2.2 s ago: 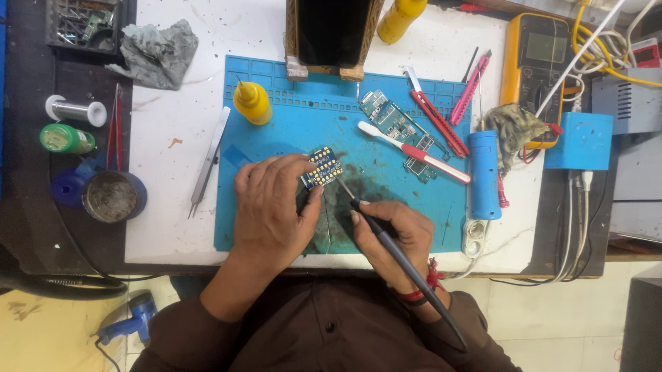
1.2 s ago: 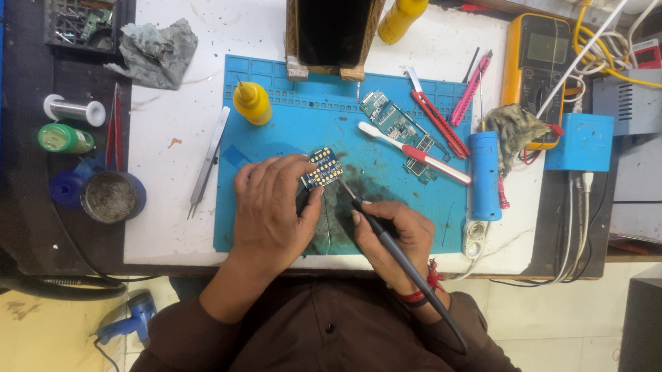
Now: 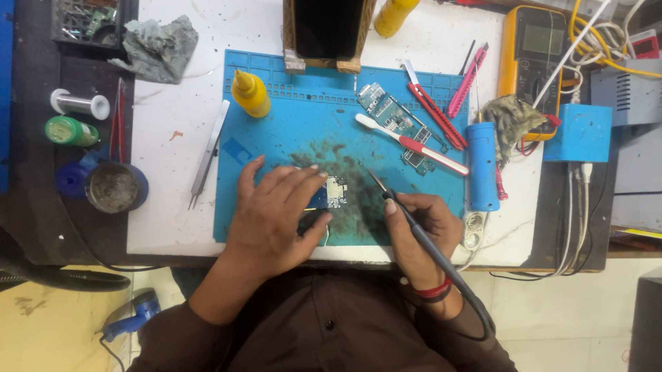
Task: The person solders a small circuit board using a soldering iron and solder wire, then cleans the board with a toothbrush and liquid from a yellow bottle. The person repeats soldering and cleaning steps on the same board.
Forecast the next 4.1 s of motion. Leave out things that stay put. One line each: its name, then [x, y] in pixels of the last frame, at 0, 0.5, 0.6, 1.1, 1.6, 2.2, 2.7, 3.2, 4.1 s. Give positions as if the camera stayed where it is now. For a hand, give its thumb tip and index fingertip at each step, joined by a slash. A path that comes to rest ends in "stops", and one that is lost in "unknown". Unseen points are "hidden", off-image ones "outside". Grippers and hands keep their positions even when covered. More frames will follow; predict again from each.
small blue circuit board: [319, 196] [324, 184] [323, 185] [321, 177] stops
soldering iron: [426, 242] [432, 259] [428, 253] [403, 247] stops
left hand: [325, 216]/[323, 177] [332, 198]/[323, 163] [330, 197]/[321, 165] [329, 200]/[327, 188] stops
right hand: [393, 206]/[399, 198] [392, 218]/[399, 215] [392, 211]/[401, 205] [366, 212]/[376, 208] [362, 209]/[372, 207] [362, 211]/[373, 207] [363, 209]/[373, 207] stops

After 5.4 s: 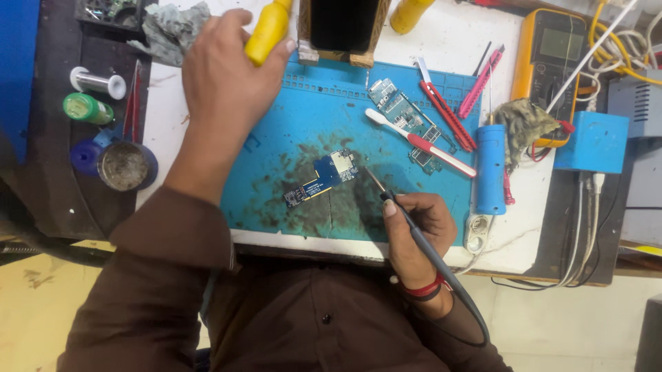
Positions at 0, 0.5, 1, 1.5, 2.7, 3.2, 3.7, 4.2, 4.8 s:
soldering iron: [424, 244] [420, 242] [424, 238] [423, 235] [309, 201] hidden hidden hidden hidden
yellow squeeze bottle: [268, 31] [237, 111] [276, 150] [278, 154] [292, 82] stops
left hand: [282, 42]/[242, 18] [261, 127]/[235, 100] [259, 157]/[271, 133] [259, 163]/[273, 139] [290, 196]/[299, 189] [2, 16]/outside outside [31, 37]/[10, 28] [56, 9]/outside
right hand: [391, 204]/[400, 202] [386, 203]/[395, 199] [397, 201]/[406, 195] [395, 202]/[404, 196] [302, 208]/[299, 171] [382, 218]/[395, 203] [377, 213]/[389, 204] [369, 215]/[378, 208] [374, 216]/[382, 208]

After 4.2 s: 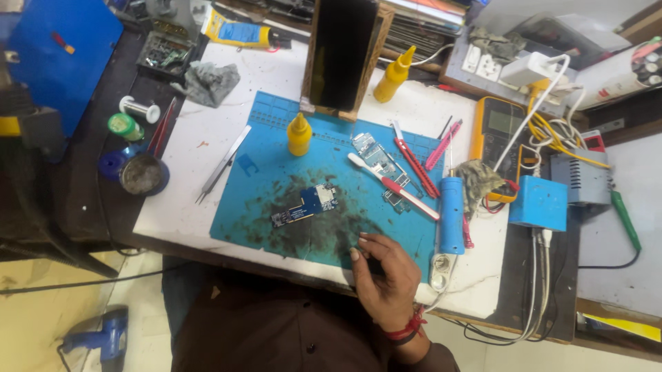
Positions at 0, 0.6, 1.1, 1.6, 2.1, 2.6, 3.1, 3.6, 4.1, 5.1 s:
red and white toothbrush: [392, 186] [392, 186] [392, 186] [388, 189] [375, 199] [355, 217] [360, 220] [373, 209] [358, 216] [362, 214]
left hand: [121, 85]/[108, 78] [142, 70]/[126, 60] [152, 65]/[135, 51] unknown
right hand: [356, 250]/[364, 242] [359, 251]/[366, 244] [356, 252]/[364, 245] [386, 209]/[396, 186] [383, 209]/[374, 198] [381, 225]/[358, 211] [380, 227]/[356, 213] [387, 220]/[364, 207] [380, 226]/[359, 210] [381, 225]/[362, 212]

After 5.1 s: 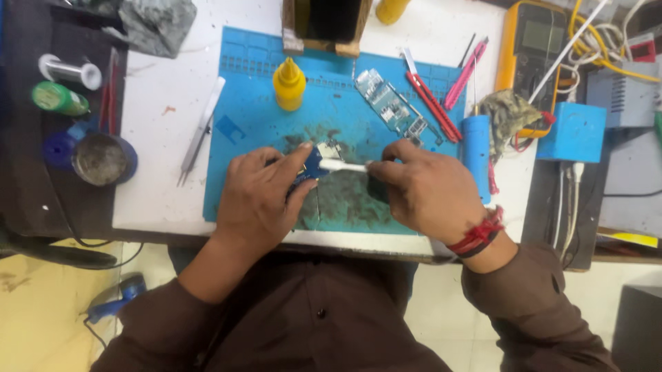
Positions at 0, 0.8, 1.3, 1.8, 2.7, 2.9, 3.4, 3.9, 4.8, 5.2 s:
red and white toothbrush: [373, 168] [358, 180] [361, 180] [353, 173] [351, 175] [351, 170] [359, 185] [365, 189] [451, 110] [451, 110]
left hand: [311, 189]/[308, 148] [312, 191]/[307, 150] [309, 189]/[305, 153] [311, 189]/[307, 151] [312, 189]/[306, 154] [311, 190]/[307, 152] [312, 189]/[306, 154] [312, 189]/[308, 153] [314, 191]/[308, 155] [266, 155]/[250, 124]
right hand: [398, 183]/[375, 170] [377, 199]/[357, 176] [382, 207]/[360, 178] [372, 212]/[350, 176] [361, 212]/[343, 170] [364, 211]/[344, 171] [366, 211]/[346, 173] [369, 214]/[350, 173] [362, 208]/[365, 192] [364, 210]/[368, 200]

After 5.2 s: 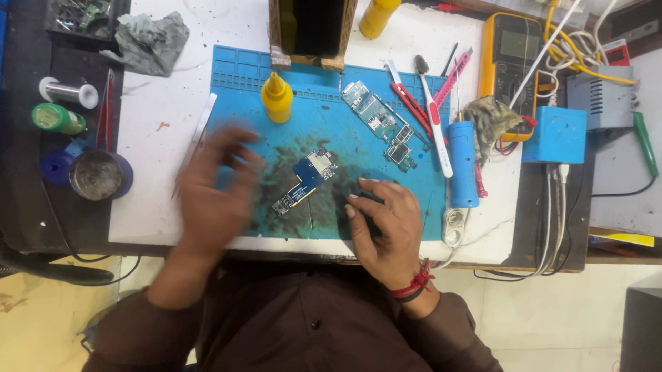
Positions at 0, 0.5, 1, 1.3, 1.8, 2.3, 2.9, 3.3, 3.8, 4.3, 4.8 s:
small blue circuit board: [305, 180] [305, 180] [305, 180] [305, 180] [305, 180] [305, 180] [302, 179] [303, 167] stops
soldering iron: hidden hidden hidden hidden [324, 259] [430, 226] [432, 228] [404, 233] [386, 232] stops
left hand: [252, 157]/[236, 128] [7, 45]/[32, 42] [14, 36]/[57, 41] [82, 152]/[116, 141] [343, 332]/[355, 302] [281, 308]/[300, 288] [307, 196]/[298, 175] [306, 193]/[303, 175] [308, 191]/[308, 178] stops
right hand: [351, 209]/[355, 199] [354, 205]/[358, 195] [354, 205]/[357, 197] [354, 209]/[357, 201] [304, 226]/[312, 209] [410, 197]/[410, 188] [404, 204]/[407, 192] [373, 205]/[377, 193] [351, 205]/[357, 197] stops

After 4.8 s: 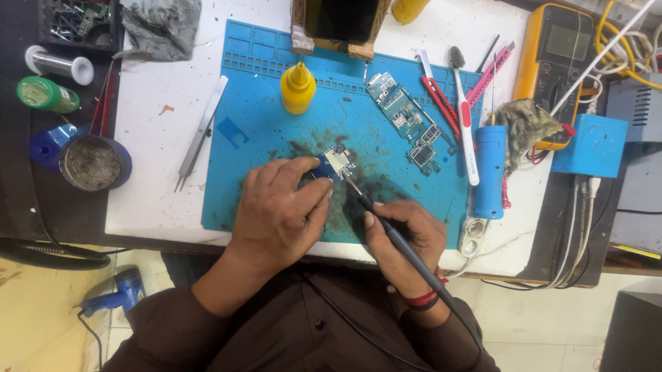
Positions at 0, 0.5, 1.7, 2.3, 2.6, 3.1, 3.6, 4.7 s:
left hand: [325, 198]/[327, 183] [326, 198]/[327, 183] [326, 198]/[327, 183] [325, 194]/[326, 164] [328, 194]/[330, 174] stops

